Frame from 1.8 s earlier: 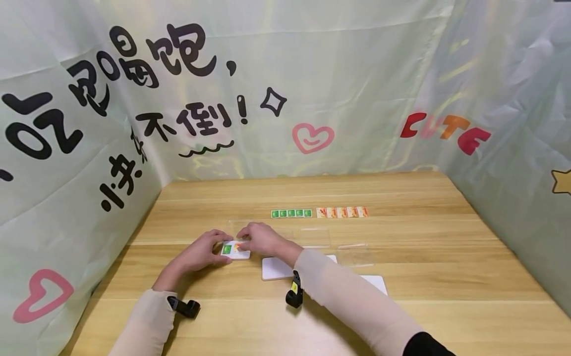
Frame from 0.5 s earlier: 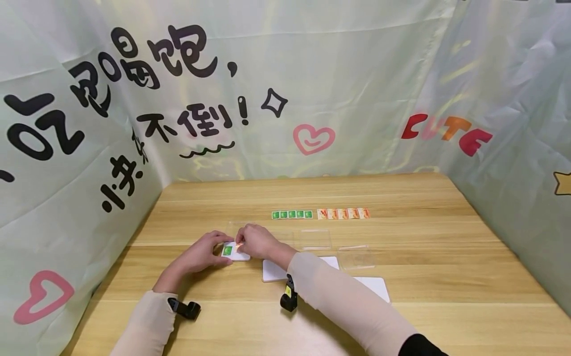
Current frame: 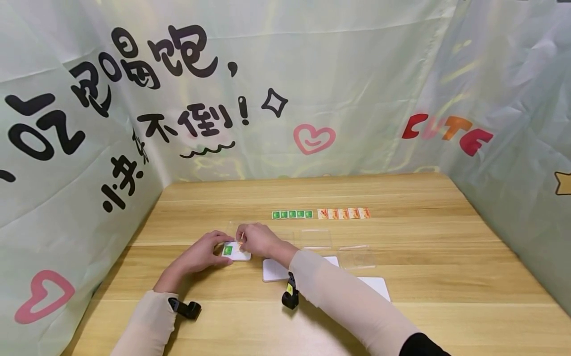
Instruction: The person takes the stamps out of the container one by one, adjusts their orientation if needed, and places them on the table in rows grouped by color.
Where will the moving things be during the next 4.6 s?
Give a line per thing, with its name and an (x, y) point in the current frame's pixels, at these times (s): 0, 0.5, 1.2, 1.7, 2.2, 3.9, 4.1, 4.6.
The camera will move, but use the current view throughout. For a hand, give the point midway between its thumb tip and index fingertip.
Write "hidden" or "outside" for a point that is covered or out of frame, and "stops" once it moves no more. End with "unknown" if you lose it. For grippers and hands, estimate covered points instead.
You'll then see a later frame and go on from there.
orange and cream stamp: (242, 243) (245, 245) (251, 240) (258, 234) (269, 229) (312, 219) (317, 219) (329, 216)
right hand: (242, 247) (245, 246) (253, 237) (260, 229) (271, 226) (316, 215) (321, 214) (335, 212)

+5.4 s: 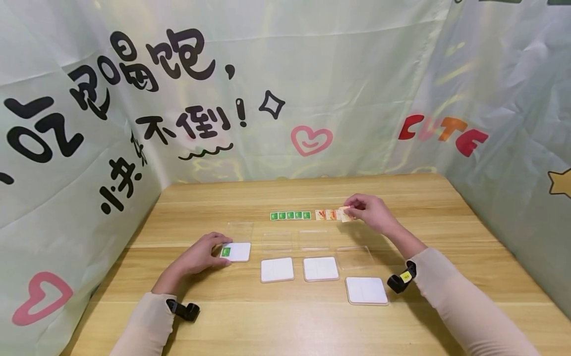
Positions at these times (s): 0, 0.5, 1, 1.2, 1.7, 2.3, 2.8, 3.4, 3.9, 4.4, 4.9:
orange and cream stamp: (345, 215) (355, 212) (365, 210) (367, 209) (373, 210) stops
right hand: (350, 209) (360, 207) (369, 205) (373, 205) (380, 205) stops

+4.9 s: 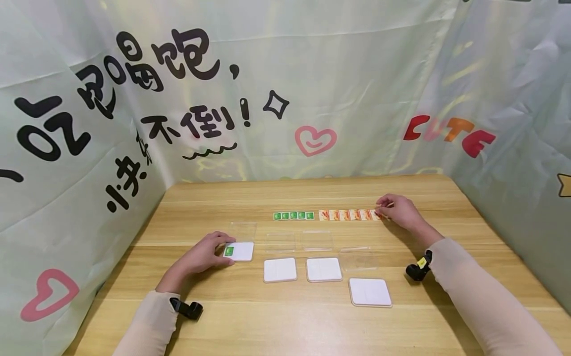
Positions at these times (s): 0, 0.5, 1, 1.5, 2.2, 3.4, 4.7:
right hand: (383, 208) (375, 203) (357, 206) (337, 212) (303, 226) (262, 239) (248, 251)

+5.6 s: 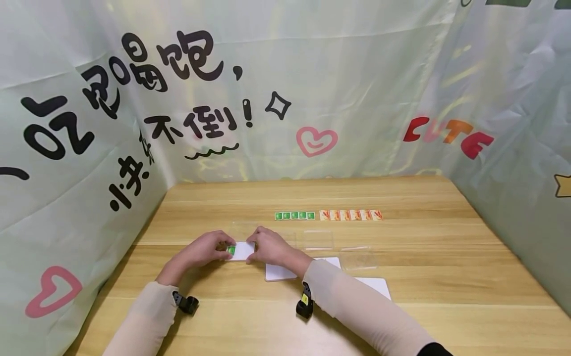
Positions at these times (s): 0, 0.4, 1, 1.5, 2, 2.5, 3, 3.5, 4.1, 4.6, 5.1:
green stamp: (231, 250) (230, 251) (229, 249) (229, 241) (232, 231) (242, 223) (254, 217) (262, 214) (267, 213) stops
left hand: (237, 252) (236, 253) (236, 253) (235, 244) (239, 233) (247, 221) (260, 215) (267, 212) (273, 211) stops

